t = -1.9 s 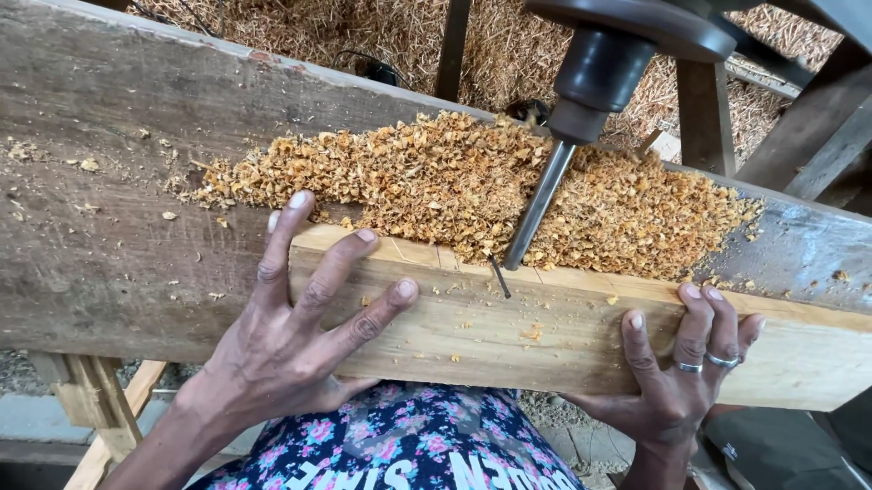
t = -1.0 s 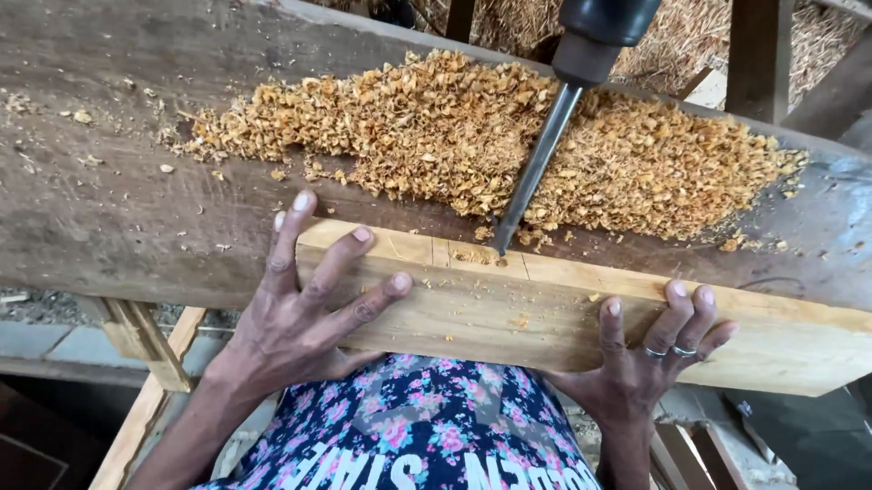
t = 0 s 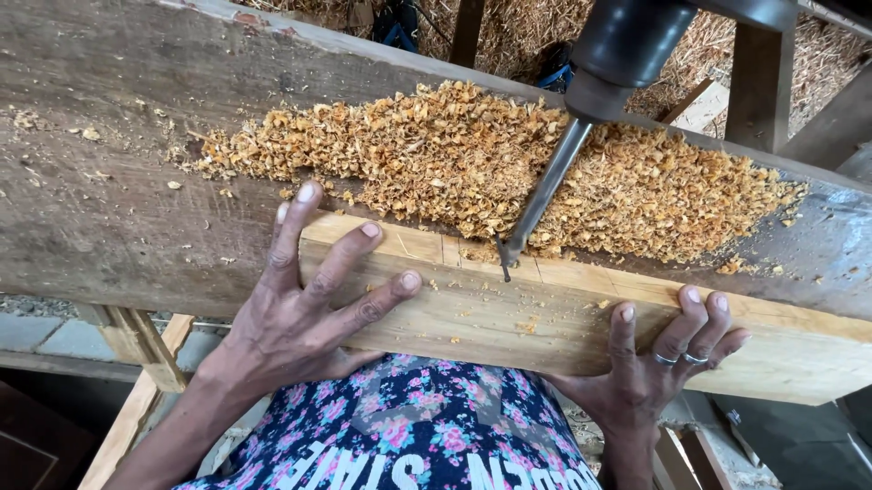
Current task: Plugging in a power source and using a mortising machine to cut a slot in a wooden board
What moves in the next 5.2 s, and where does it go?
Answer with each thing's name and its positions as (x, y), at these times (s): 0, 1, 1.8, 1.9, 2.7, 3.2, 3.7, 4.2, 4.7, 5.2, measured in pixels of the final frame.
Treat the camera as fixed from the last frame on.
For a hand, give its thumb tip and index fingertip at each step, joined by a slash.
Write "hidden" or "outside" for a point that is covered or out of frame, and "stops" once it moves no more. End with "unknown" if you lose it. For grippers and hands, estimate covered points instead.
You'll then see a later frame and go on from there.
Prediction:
light wooden board: (583, 318) (589, 322) (599, 313) (599, 314) (594, 307) (578, 339) (552, 348) (548, 352) (554, 332) (560, 328)
left hand: (403, 360)/(413, 281) (413, 366)/(416, 285) (420, 361)/(425, 272) (420, 356)/(428, 266) (414, 351)/(417, 264) (396, 373)/(396, 292) (479, 471)/(509, 404) (376, 376)/(350, 296) (388, 373)/(376, 293) (388, 364)/(382, 287)
right hand: (527, 362)/(625, 305) (536, 374)/(617, 308) (544, 367)/(630, 298) (545, 363)/(634, 296) (539, 359)/(616, 294) (510, 377)/(580, 309) (529, 386)/(606, 335) (520, 385)/(590, 332) (520, 371)/(610, 321) (525, 370)/(617, 318)

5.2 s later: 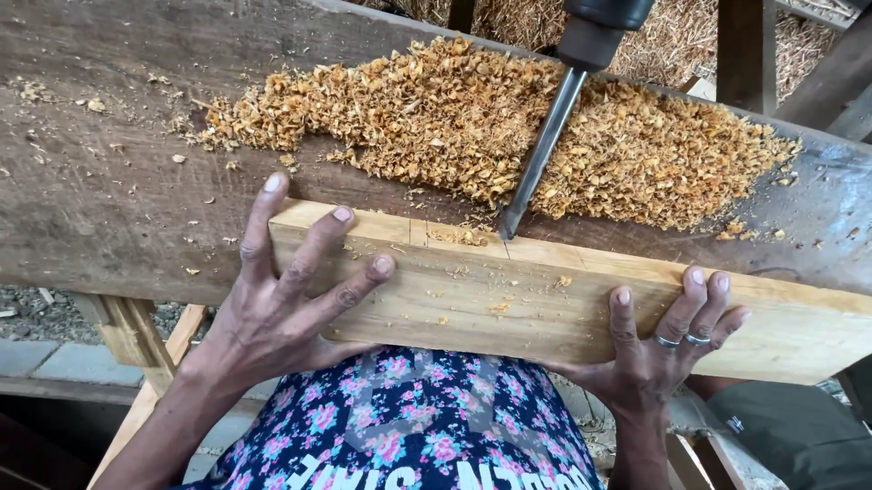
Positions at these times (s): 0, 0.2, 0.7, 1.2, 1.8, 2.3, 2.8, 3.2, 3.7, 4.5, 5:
light wooden board: (567, 302) (566, 300) (567, 299) (569, 298) (571, 296) (573, 293) (578, 287) (580, 285) stops
left hand: (394, 346)/(387, 262) (395, 349)/(389, 260) (399, 346)/(388, 258) (395, 351)/(390, 258) (395, 350)/(392, 255) (396, 347)/(392, 251) (393, 341)/(395, 247) (396, 346)/(394, 239) (398, 339)/(395, 235) stops
right hand: (533, 354)/(623, 292) (534, 354)/(624, 291) (537, 352)/(626, 287) (538, 351)/(628, 286) (538, 350)/(631, 283) (543, 350)/(633, 281) (545, 348)/(636, 274) (548, 347)/(639, 269) (546, 345)/(641, 265) (549, 343)/(643, 262) (552, 341)/(648, 258)

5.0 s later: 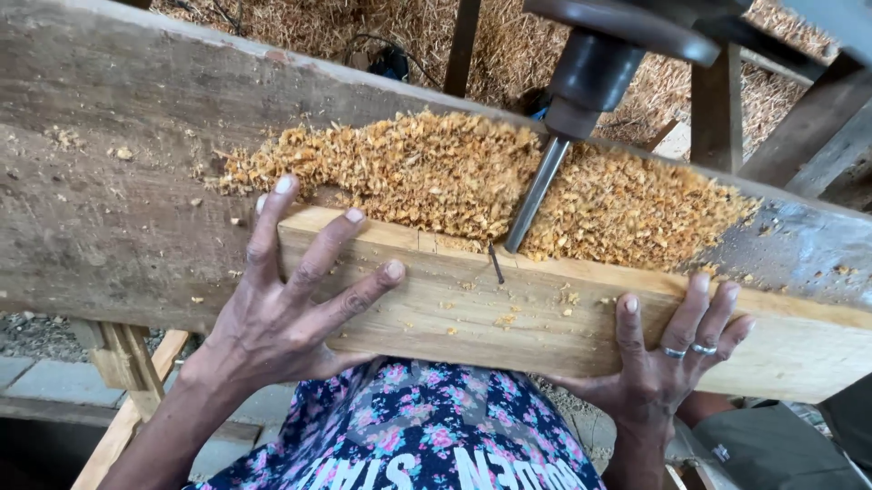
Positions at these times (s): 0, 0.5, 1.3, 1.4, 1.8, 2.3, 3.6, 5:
light wooden board: (570, 317) (552, 337) (558, 330) (558, 330) (562, 329) (576, 324) (553, 323) (562, 324)
left hand: (398, 363)/(397, 268) (388, 373)/(390, 310) (397, 372)/(396, 298) (395, 371)/(396, 298) (398, 370)/(401, 295) (409, 368)/(414, 283) (408, 367)/(403, 287) (415, 369)/(406, 285)
right hand: (540, 372)/(628, 296) (522, 385)/(600, 331) (532, 385)/(609, 323) (538, 388)/(608, 323) (530, 377)/(615, 320) (555, 379)/(624, 310) (515, 369)/(597, 312) (525, 382)/(597, 311)

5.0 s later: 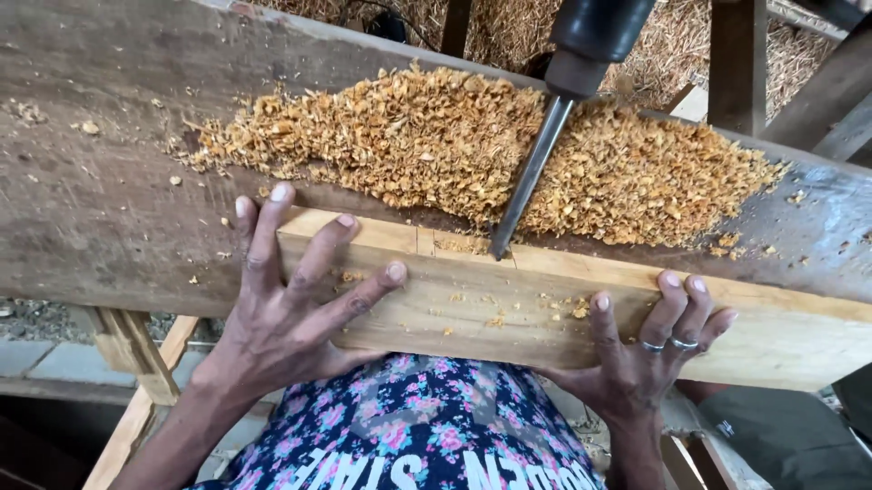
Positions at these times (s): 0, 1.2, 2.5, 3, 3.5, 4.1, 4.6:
light wooden board: (564, 309) (573, 296) (566, 307) (564, 295) (595, 312) (587, 310) (591, 299)
left hand: (412, 355)/(399, 270) (418, 350)/(402, 255) (407, 350)/(388, 261) (389, 362)/(363, 225) (405, 351)/(370, 221) (384, 354)/(337, 225) (387, 350)/(345, 205)
right hand: (526, 367)/(601, 294) (531, 357)/(611, 285) (516, 358)/(592, 291) (523, 356)/(597, 271) (556, 366)/(622, 289) (532, 363)/(606, 281) (543, 357)/(605, 274)

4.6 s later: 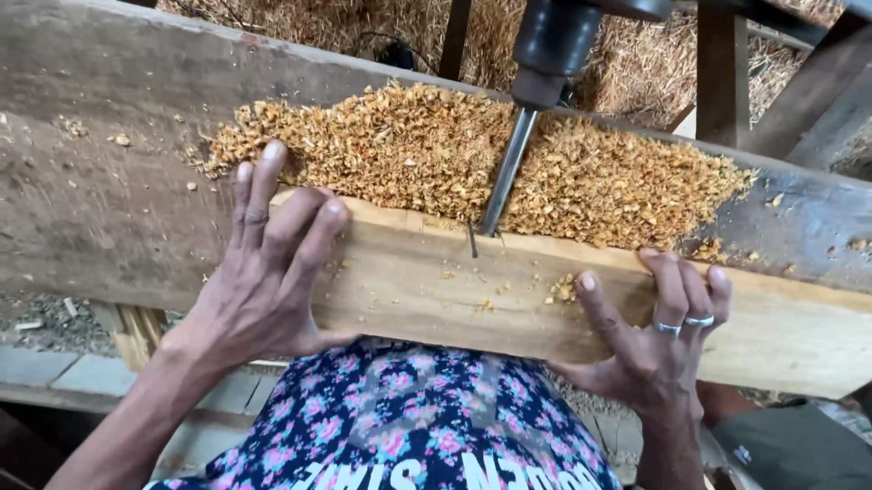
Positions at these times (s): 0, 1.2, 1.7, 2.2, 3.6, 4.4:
left hand: (378, 352)/(339, 213) (380, 350)/(354, 226) (394, 352)/(357, 226) (376, 353)/(337, 219) (398, 343)/(369, 225) (370, 343)/(343, 222)

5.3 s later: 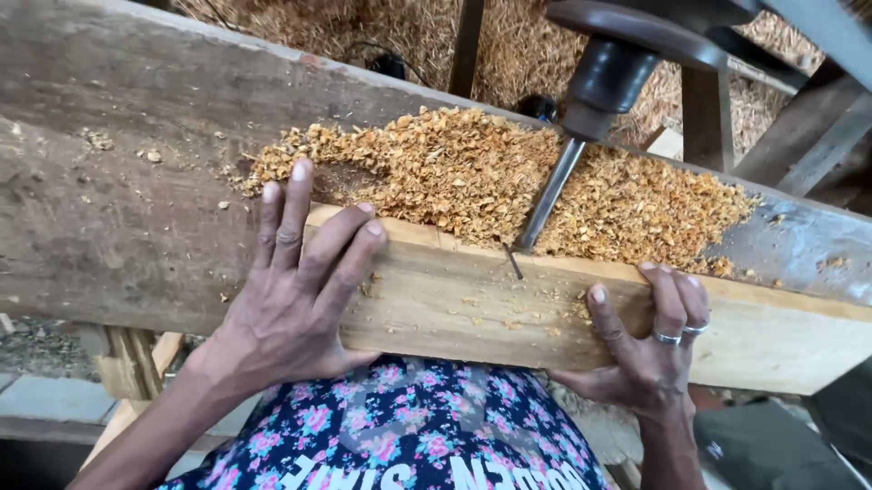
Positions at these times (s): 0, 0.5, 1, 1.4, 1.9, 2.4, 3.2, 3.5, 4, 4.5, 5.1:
light wooden board: (583, 312) (627, 312) (592, 318) (596, 329) (584, 314) (628, 322) (580, 414) (739, 407) outside outside (363, 408)
left hand: (406, 351)/(380, 231) (451, 353)/(438, 237) (408, 356)/(379, 226) (413, 379)/(384, 255) (401, 363)/(371, 237) (443, 370)/(423, 240) (391, 449)/(373, 376) outside outside/(740, 474) outside (206, 429)/(281, 408)
right hand: (543, 371)/(598, 286) (573, 369)/(635, 288) (546, 374)/(593, 287) (541, 387)/(593, 309) (537, 374)/(587, 294) (573, 373)/(621, 294) (569, 418)/(589, 373) outside/(728, 481) outside outside (492, 418)/(502, 408)

